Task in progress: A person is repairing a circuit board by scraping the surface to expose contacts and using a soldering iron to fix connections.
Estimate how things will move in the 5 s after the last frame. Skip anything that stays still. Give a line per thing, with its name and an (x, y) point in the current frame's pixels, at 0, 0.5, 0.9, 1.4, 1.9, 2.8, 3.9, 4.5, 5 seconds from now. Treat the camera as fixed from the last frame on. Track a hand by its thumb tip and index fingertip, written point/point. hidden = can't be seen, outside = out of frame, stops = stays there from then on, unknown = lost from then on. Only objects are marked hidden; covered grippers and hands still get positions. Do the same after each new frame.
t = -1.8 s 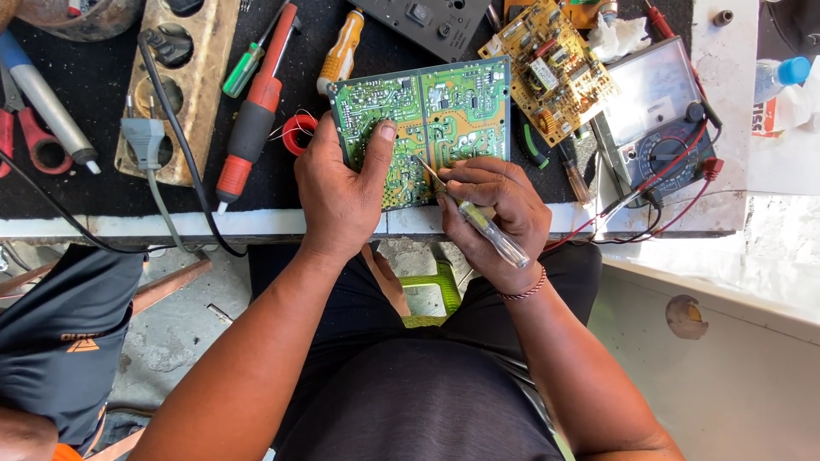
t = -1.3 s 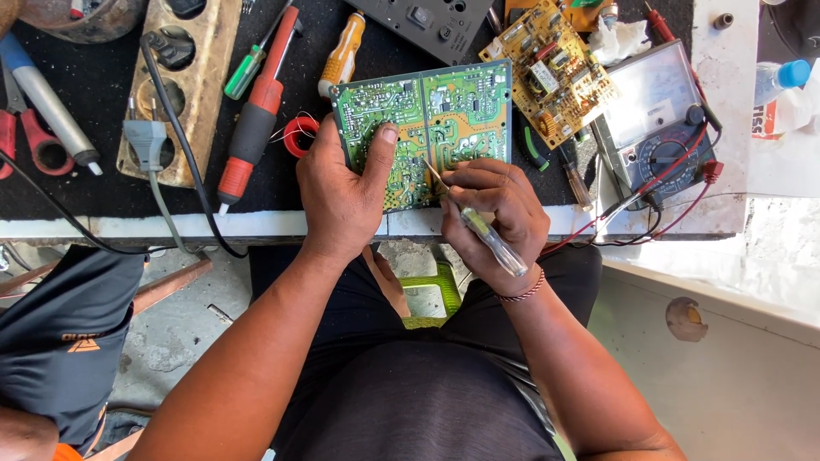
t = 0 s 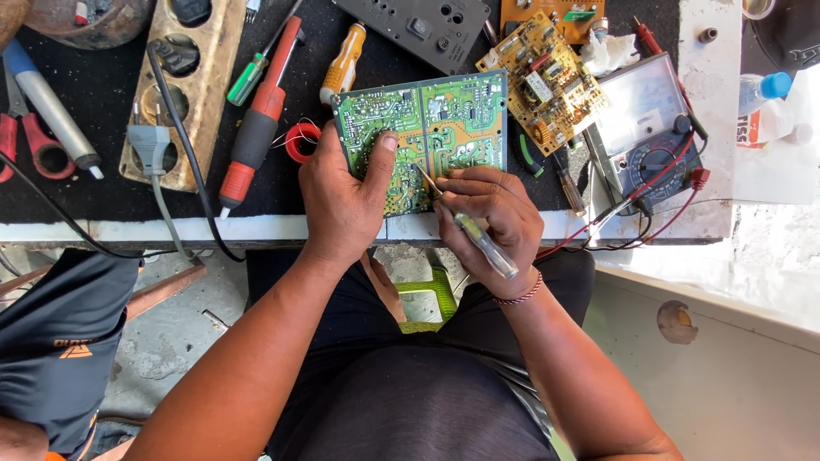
clear-handled tester screwdriver: (470, 227) (486, 229) (508, 223) (489, 225) (489, 215) (493, 210) (496, 208) (489, 209) (495, 209)
left hand: (390, 127)/(374, 132) (393, 126)/(376, 136) (395, 131)/(369, 141) (395, 143)/(374, 119) (395, 143)/(368, 124) (393, 133)/(371, 139) stops
right hand: (435, 206)/(443, 203) (452, 200)/(464, 203) (470, 193)/(485, 187) (452, 206)/(461, 198) (452, 200)/(463, 191) (450, 190)/(466, 186) stops

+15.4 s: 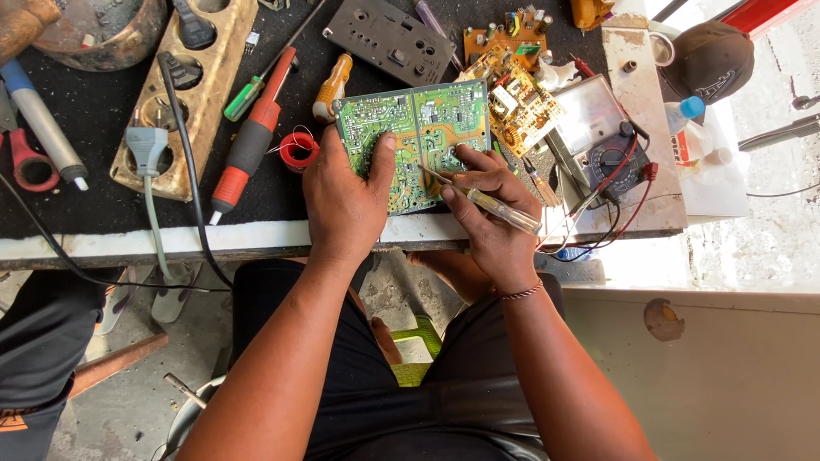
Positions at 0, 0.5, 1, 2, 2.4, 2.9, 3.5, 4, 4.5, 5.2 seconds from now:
green circuit board: (413, 146) (412, 146) (414, 147) (420, 150) (427, 166) (433, 177) (434, 179) (430, 169) (426, 160) (415, 149)
clear-handled tester screwdriver: (482, 200) (481, 198) (486, 199) (526, 220) (503, 354) (506, 366) (509, 365) (508, 364) (513, 350) (514, 350)
left hand: (391, 130)/(364, 135) (390, 129)/(363, 136) (391, 127)/(363, 135) (379, 133)/(358, 141) (401, 152)/(379, 162) (409, 170)/(396, 164) (396, 184)/(390, 165) (385, 160)/(391, 154) (377, 154)/(383, 140) (363, 145)/(363, 117)
right hand: (442, 187)/(456, 181) (441, 187)/(455, 181) (445, 188)/(458, 183) (475, 206)/(488, 201) (452, 350)/(465, 335) (469, 363)/(477, 350) (479, 362)/(486, 349) (480, 362)/(486, 349) (489, 345)/(493, 336) (493, 353)/(487, 332)

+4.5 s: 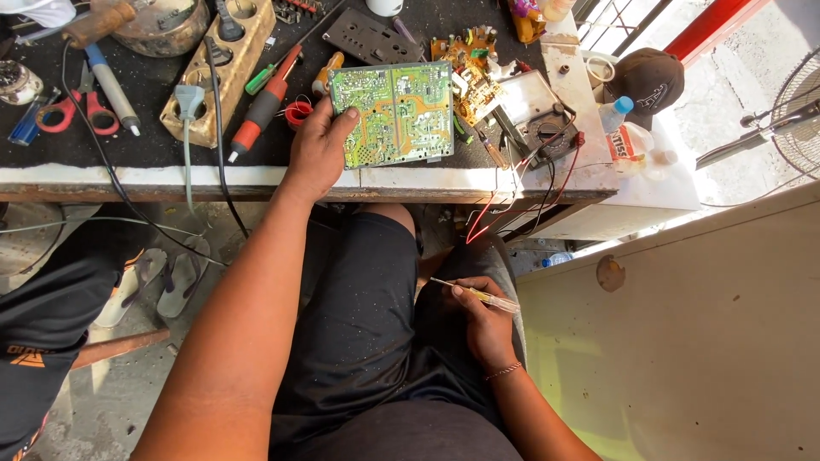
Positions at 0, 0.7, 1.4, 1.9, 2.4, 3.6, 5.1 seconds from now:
clear-handled tester screwdriver: (477, 295) (477, 294) (454, 149) (433, 148) stops
left hand: (355, 105)/(360, 100) (347, 107)/(348, 90) (340, 90)/(349, 100) (346, 101)/(344, 105) (344, 98)/(344, 99) stops
right hand: (455, 290)/(460, 285) (458, 295)/(455, 282) (419, 136)/(424, 128) (400, 142)/(408, 137) stops

